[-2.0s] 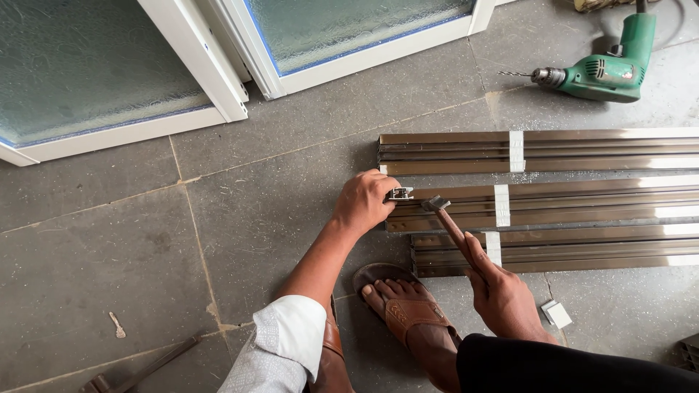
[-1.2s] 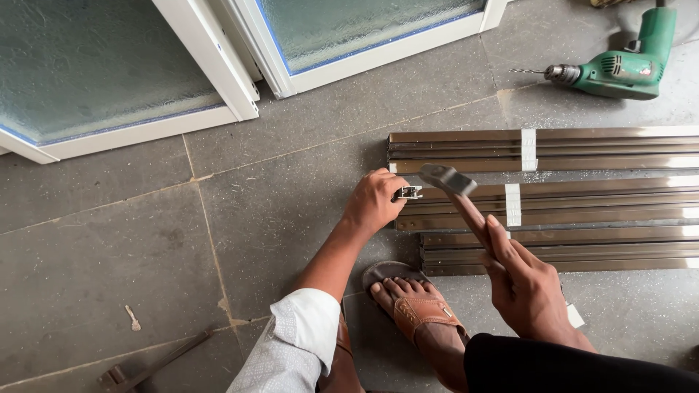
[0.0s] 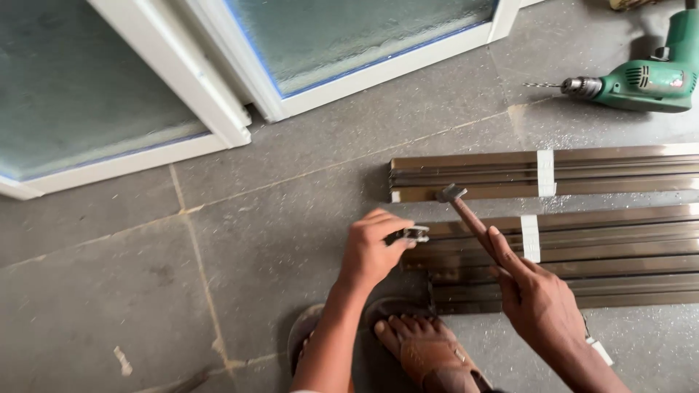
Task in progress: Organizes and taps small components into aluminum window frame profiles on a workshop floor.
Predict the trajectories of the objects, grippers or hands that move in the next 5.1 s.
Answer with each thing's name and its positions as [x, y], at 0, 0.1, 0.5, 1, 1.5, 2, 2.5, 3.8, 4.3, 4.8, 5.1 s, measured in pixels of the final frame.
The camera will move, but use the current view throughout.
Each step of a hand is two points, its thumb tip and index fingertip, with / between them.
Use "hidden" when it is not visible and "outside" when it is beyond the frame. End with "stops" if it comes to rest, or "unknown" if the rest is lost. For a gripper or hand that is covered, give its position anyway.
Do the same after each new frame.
hammer with wooden handle: [476, 226] [474, 225] [469, 221] [463, 227] [469, 225] [468, 227] [469, 229] [454, 246] [434, 237] [467, 240] [463, 241]
small white aluminum profile piece: [413, 234] [412, 234] [414, 215] [407, 194] [408, 195] [410, 195] [407, 198] [398, 200] [398, 201] [407, 214] [422, 181]
taped bundle of brown aluminum profiles: [557, 172] [557, 172] [557, 172] [557, 172] [557, 172] [557, 172] [557, 172] [557, 172] [557, 172] [575, 189] [577, 189]
left hand: [412, 241]/[412, 223] [412, 243]/[410, 221] [417, 224]/[410, 205] [406, 201]/[403, 185] [398, 194]/[407, 183] [402, 202]/[405, 186] [398, 205]/[402, 190] [398, 203]/[402, 191] [398, 204]/[401, 190] [411, 223]/[408, 207] [416, 185]/[413, 174]
right hand: [500, 273]/[495, 226] [497, 272]/[492, 229] [491, 272]/[490, 225] [477, 273]/[479, 229] [482, 277]/[484, 227] [479, 275]/[483, 228] [480, 279]/[484, 232] [470, 288]/[478, 256] [455, 286]/[453, 243] [482, 290]/[484, 247] [481, 291]/[481, 246]

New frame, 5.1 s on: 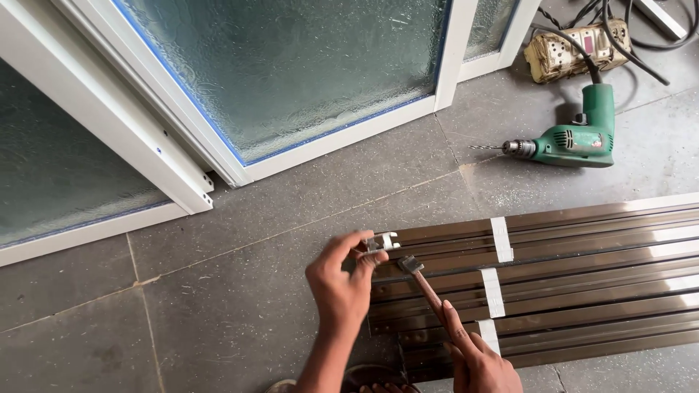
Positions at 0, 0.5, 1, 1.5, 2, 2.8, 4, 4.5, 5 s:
small white aluminum profile piece: [381, 242] [373, 256] [372, 257] [370, 257] [369, 256] [369, 258] [370, 258] [360, 256] [372, 238]
left hand: [376, 247]/[372, 236] [369, 263]/[365, 246] [364, 262]/[364, 252] [363, 262]/[364, 249] [363, 263]/[364, 250] [366, 263]/[365, 252] [368, 263]/[365, 249] [359, 262]/[354, 252] [372, 237]/[370, 227]

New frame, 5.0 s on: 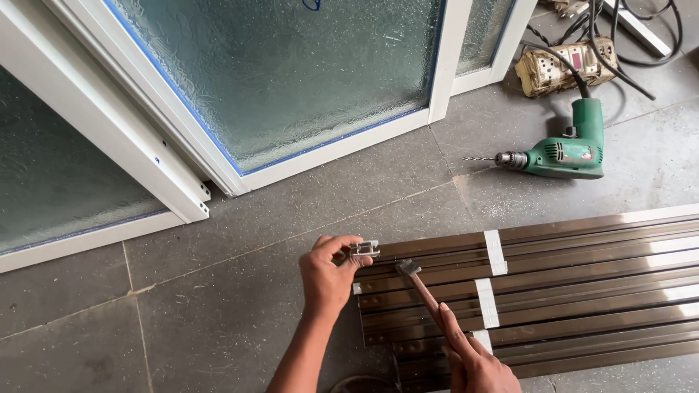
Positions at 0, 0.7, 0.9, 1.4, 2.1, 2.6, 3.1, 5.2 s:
hammer with wooden handle: [429, 299] [429, 301] [426, 302] [427, 302] [425, 302] [412, 294] [404, 294] hidden
small white aluminum profile piece: [365, 249] [364, 251] [359, 253] [362, 254] [360, 254] [361, 254] [362, 255] [285, 290]
left hand: [364, 248]/[362, 238] [365, 256]/[357, 244] [357, 255]/[360, 249] [360, 255]/[363, 246] [359, 261]/[360, 248] [360, 261]/[361, 248] [358, 262]/[355, 248] [287, 291]/[277, 282]
right hand: [448, 352]/[445, 303] [449, 353]/[445, 303] [446, 355]/[442, 302] [447, 352]/[445, 304] [447, 352]/[444, 303] [432, 338]/[437, 292] [433, 344]/[427, 290] unknown

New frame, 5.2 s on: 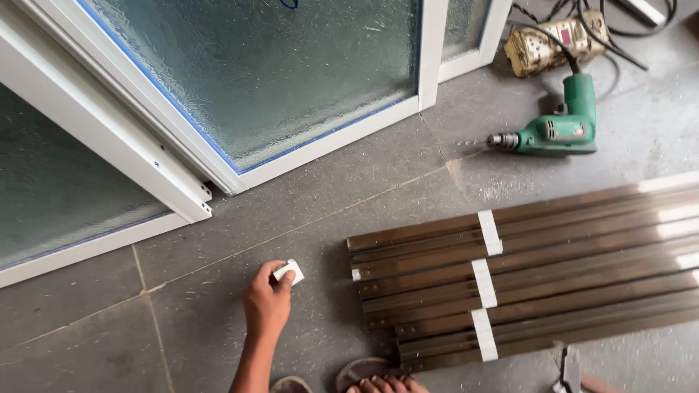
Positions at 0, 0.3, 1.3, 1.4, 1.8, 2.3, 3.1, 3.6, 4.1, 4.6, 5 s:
hammer with wooden handle: hidden [612, 364] outside stops
small white aluminum profile piece: [288, 273] [287, 281] [280, 291] stops
rusty metal bar tool with crosspiece: hidden hidden hidden outside [310, 244] [352, 233] [366, 268] [357, 274] [352, 276] [360, 277] [380, 316]

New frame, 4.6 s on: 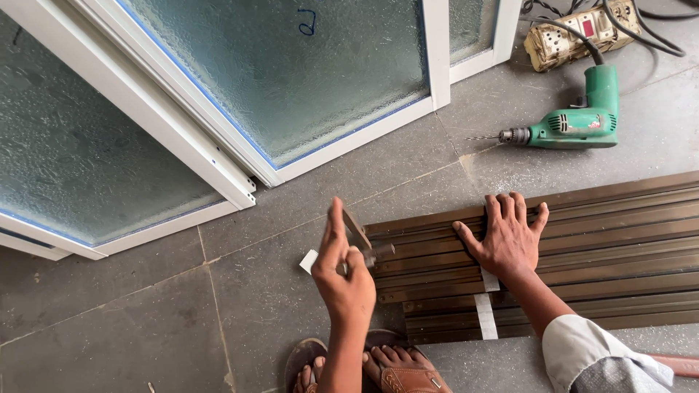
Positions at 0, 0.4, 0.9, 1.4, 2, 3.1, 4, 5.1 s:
rusty metal bar tool with crosspiece: [363, 242] [374, 271] [374, 276] [377, 277] [378, 292] [380, 289] [415, 351] [410, 334]
left hand: [345, 251]/[334, 205] [362, 279]/[378, 236] [366, 281]/[382, 249] [365, 271]/[368, 233] [373, 305]/[376, 272] [368, 298]/[348, 248] [417, 371]/[417, 325] [405, 354]/[397, 302]

